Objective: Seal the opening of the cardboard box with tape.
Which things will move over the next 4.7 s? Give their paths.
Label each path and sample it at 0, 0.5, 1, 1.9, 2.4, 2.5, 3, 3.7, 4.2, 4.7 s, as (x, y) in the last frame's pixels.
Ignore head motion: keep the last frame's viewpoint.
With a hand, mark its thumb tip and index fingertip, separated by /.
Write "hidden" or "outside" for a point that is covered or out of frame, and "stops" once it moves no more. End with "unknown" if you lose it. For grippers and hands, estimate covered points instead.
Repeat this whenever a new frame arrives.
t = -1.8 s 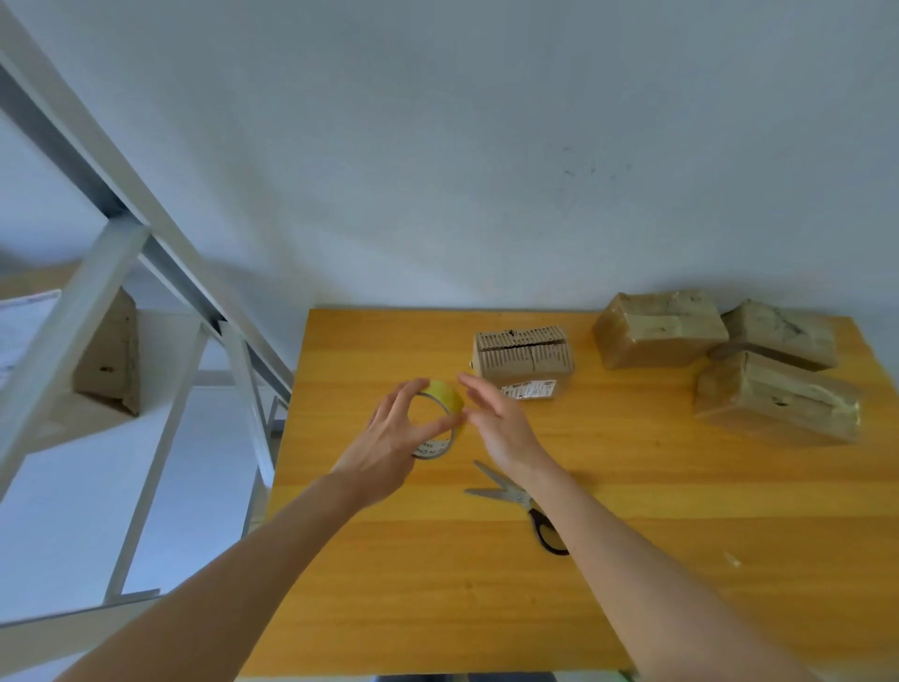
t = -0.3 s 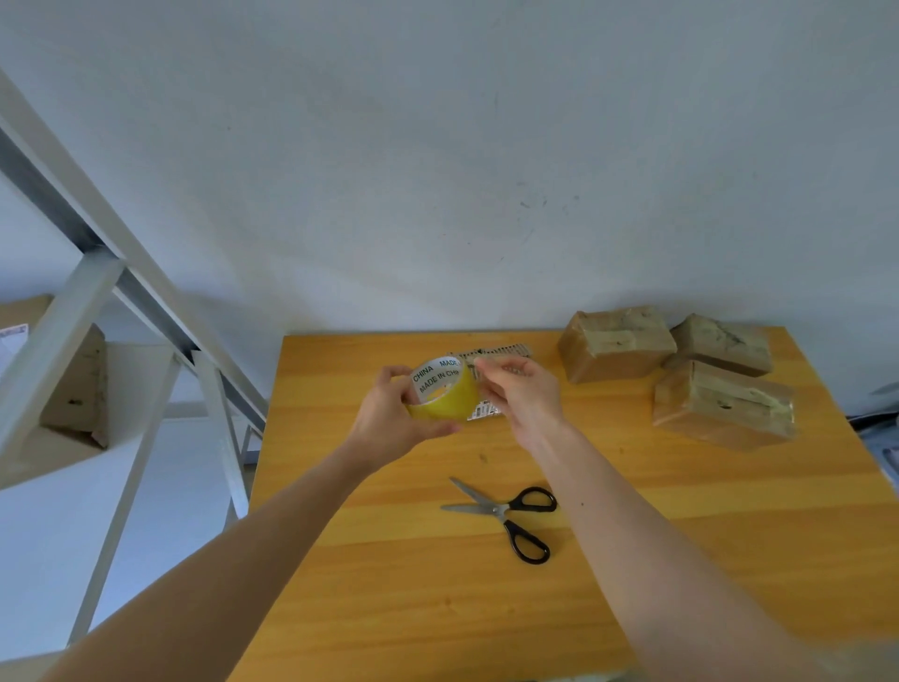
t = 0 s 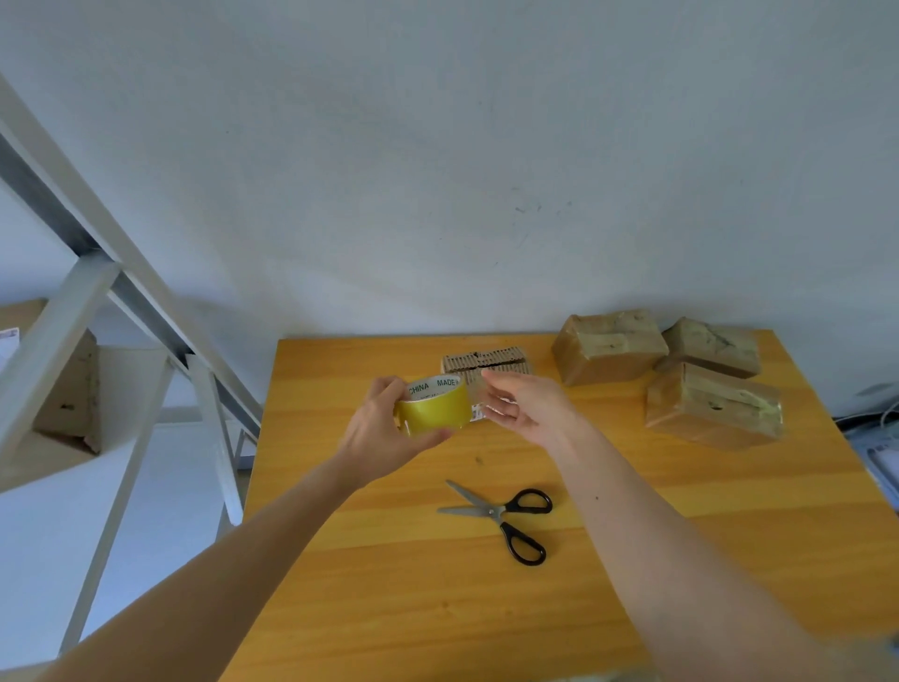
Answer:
yellow tape roll: (434, 405) (434, 390) (420, 379) (390, 385) (399, 387) (400, 390) (399, 396) (398, 400) (397, 401) (390, 408)
black-handled scissors: (499, 513) (499, 513) (499, 513) (499, 513) (499, 513) (499, 513) (499, 513) (498, 513) (479, 490) (452, 432)
left hand: (452, 437)/(412, 408) (393, 408)/(409, 366) (385, 382)/(405, 335) (347, 394)/(418, 354) (372, 388)/(436, 370) (369, 397)/(439, 372) (370, 410)/(434, 371) (418, 401)/(405, 368) (417, 406)/(410, 378) (412, 408)/(408, 385)
right hand: (476, 379)/(482, 381) (477, 378)/(480, 381) (545, 345)/(548, 348) (541, 357)/(543, 356) (531, 371)/(523, 376) (531, 373)/(523, 376) (536, 401)/(532, 385) (516, 526)/(519, 489) (462, 514)/(497, 513) (434, 431)/(455, 471)

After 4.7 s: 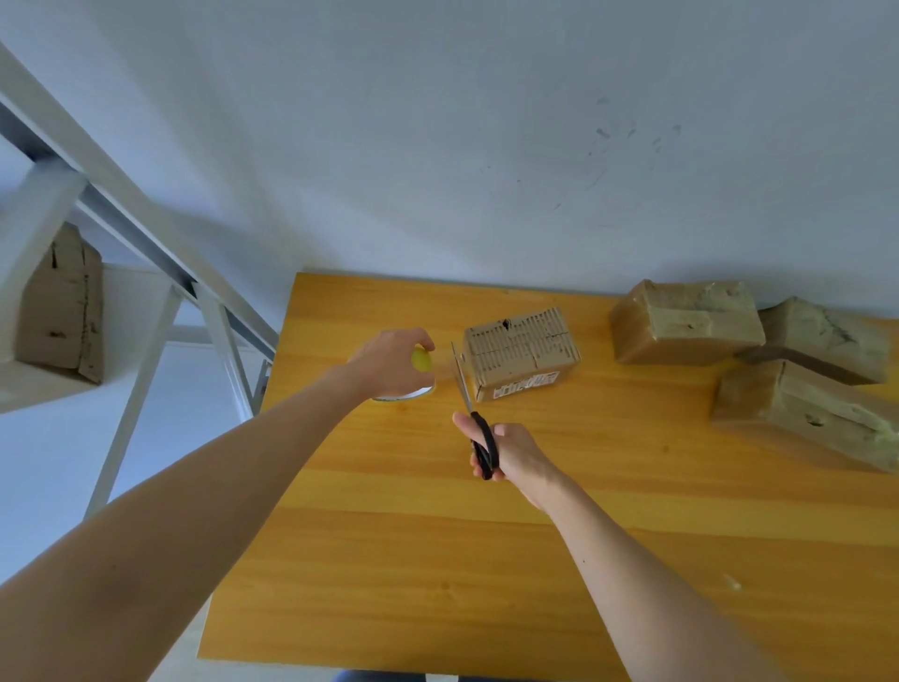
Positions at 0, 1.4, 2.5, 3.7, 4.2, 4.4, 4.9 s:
yellow tape roll: (407, 371) (416, 339) (423, 384) (457, 329) (438, 335) stops
black-handled scissors: (473, 415) (488, 427) (468, 466) stops
left hand: (432, 375)/(431, 346) (435, 337)/(424, 312) (438, 377)/(440, 358) (411, 328)/(441, 269) (422, 334)/(502, 314) (431, 336)/(502, 315) (433, 342)/(502, 310)
right hand: (452, 412)/(472, 456) (463, 424)/(493, 463) (489, 441)/(497, 446) (568, 311)/(565, 317) (564, 308)/(565, 323) stops

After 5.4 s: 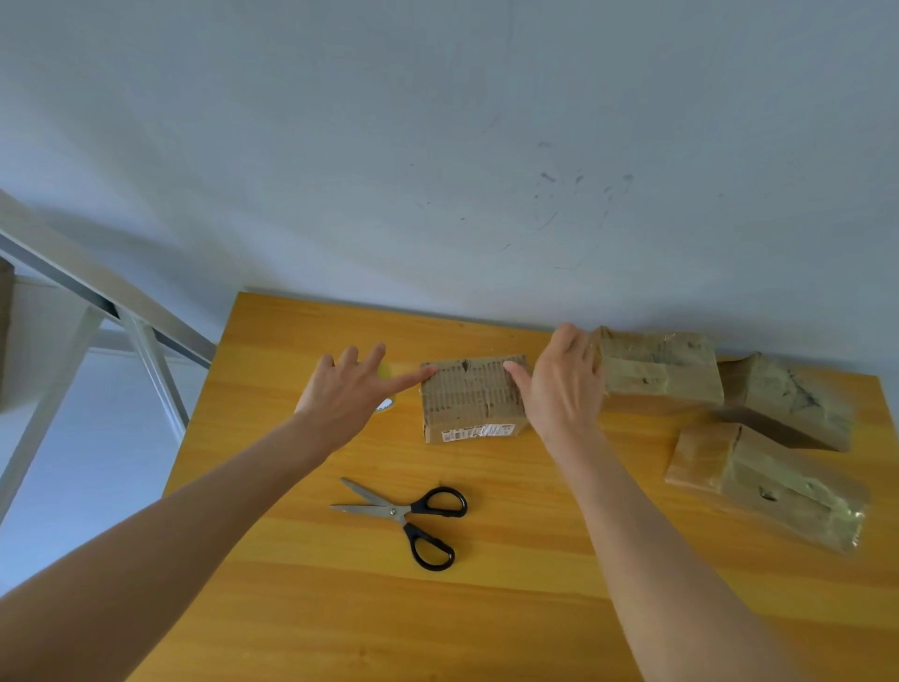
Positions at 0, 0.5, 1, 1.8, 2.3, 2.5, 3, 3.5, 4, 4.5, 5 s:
yellow tape roll: (375, 388) (381, 401) (374, 400) (361, 409) (357, 417) (357, 419) (314, 381) (307, 379) (313, 382) (329, 402) (321, 426)
black-handled scissors: (402, 513) (402, 513) (401, 515) (434, 500) (419, 453) (423, 454) (420, 454) (415, 466) (415, 481) (408, 493) (409, 496)
left hand: (371, 382)/(439, 358) (360, 396)/(407, 340) (382, 405)/(397, 372) (389, 378)/(395, 382) (395, 383)/(392, 390) (391, 375)/(384, 390) (427, 384)/(371, 379) (428, 387)/(370, 377) (413, 354)/(372, 376) (338, 385)/(359, 381) (326, 404)/(352, 398)
right hand: (510, 359)/(558, 338) (438, 414)/(463, 354) (421, 543)/(433, 518) (406, 513)/(435, 542) (393, 457)/(411, 497) (396, 457)/(418, 494) (390, 462)/(417, 496) (379, 469)/(424, 496) (419, 501)/(449, 470) (422, 581)/(436, 535) (416, 455)/(418, 379)

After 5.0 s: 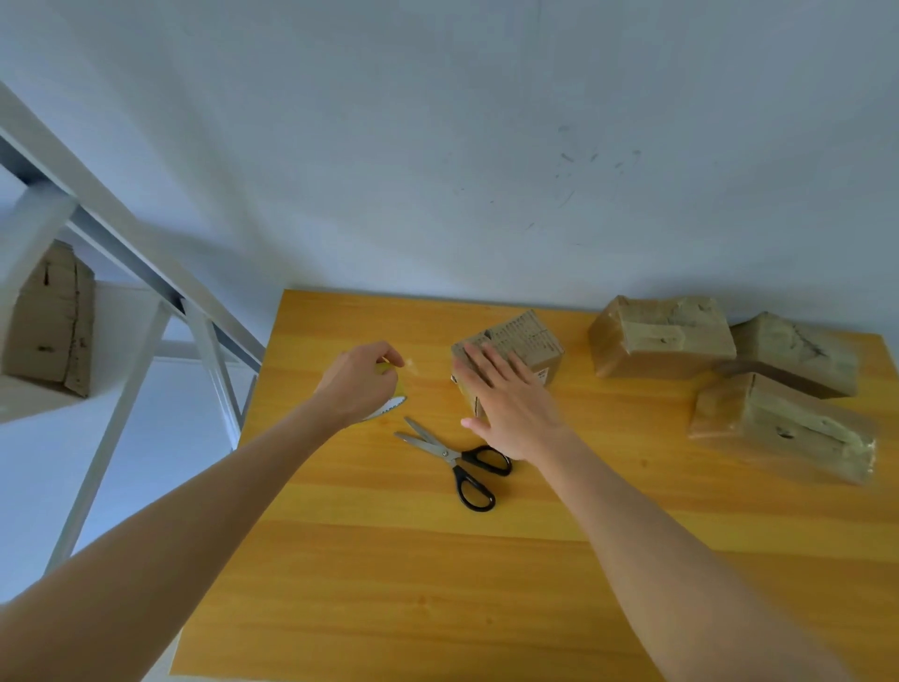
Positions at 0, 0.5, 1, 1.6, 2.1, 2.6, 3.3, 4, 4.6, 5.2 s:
yellow tape roll: (377, 391) (392, 390) (430, 376) (401, 372) (426, 357) (436, 360) (434, 381) (435, 386) (424, 386) (409, 385)
small cardboard box with white label: (508, 357) (508, 381) stops
left hand: (381, 371)/(401, 366) (404, 366)/(423, 365) (405, 367)/(424, 323) (364, 357)/(439, 325) (402, 355)/(480, 359) (417, 365)/(491, 370) (413, 388)/(489, 387) (421, 387)/(491, 385) (440, 385)/(447, 372) (434, 385)/(438, 376)
right hand: (460, 417)/(458, 347) (424, 364)/(431, 363) (477, 367)/(470, 380) (552, 371)/(539, 385) (552, 368)/(546, 376) (558, 376)/(558, 377) (570, 386)/(567, 386) (515, 384)/(531, 350) (479, 417)/(483, 376) (482, 462)/(484, 446)

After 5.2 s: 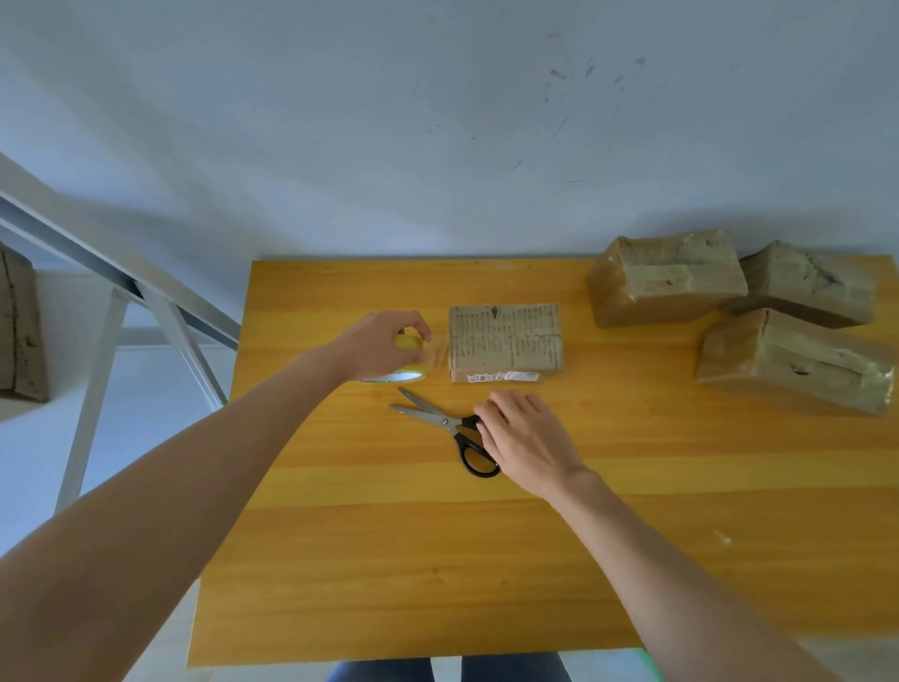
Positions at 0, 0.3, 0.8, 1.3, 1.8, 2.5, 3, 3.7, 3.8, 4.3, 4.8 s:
yellow tape roll: (399, 357) (393, 361) (391, 364) (394, 365) (402, 359) (369, 372) (364, 371) (382, 392) stops
black-handled scissors: (454, 425) (459, 428) (468, 456) (445, 403) (448, 407) (468, 408) (459, 413) (470, 415) (472, 414) (463, 434) (487, 442)
left hand: (427, 353)/(430, 343) (429, 357)/(429, 346) (432, 357)/(427, 347) (434, 360)/(426, 350) (423, 369)/(422, 354) (385, 372)/(384, 366) (396, 391)/(407, 336) (500, 358)/(495, 304) (496, 376)/(491, 314) (492, 371)/(504, 293) (504, 377)/(492, 311)
right hand: (485, 428)/(485, 412) (476, 443)/(485, 412) (436, 459)/(470, 485) (419, 403)/(446, 448) (422, 412)/(448, 449) (437, 409)/(474, 438) (422, 418)/(459, 457) (441, 419)/(499, 444) (443, 418)/(489, 443) (448, 454)/(493, 433) (497, 461)/(516, 426)

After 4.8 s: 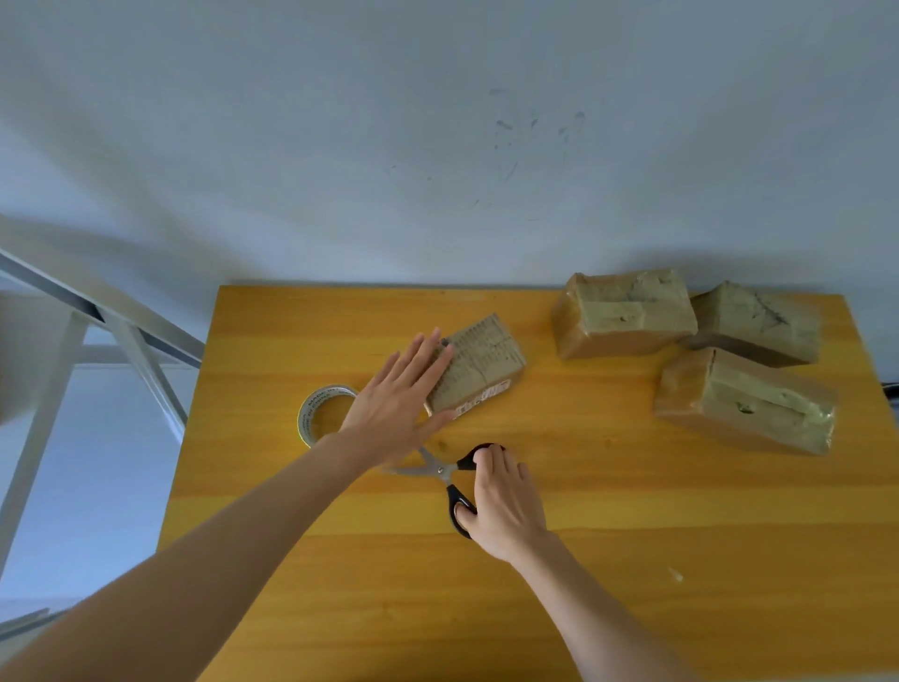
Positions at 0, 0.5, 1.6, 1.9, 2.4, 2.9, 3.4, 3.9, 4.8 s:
yellow tape roll: (332, 418) (332, 418) (332, 418) (332, 418) (332, 418) (332, 418) (332, 418) (323, 408) (338, 399)
left hand: (457, 410)/(448, 344) (444, 395)/(454, 351) (462, 339)/(413, 302) (425, 322)/(421, 308) (447, 360)/(448, 324) (451, 407)/(448, 345) (354, 438)/(334, 376) (322, 433)/(328, 432) (359, 410)/(327, 390)
right hand: (453, 492)/(475, 456) (457, 515)/(471, 470) (473, 325)/(489, 309) (484, 324)/(491, 302) (491, 338)/(494, 308) (465, 390)/(464, 351) (439, 420)/(440, 386) (379, 413)/(377, 384) (373, 370)/(369, 376)

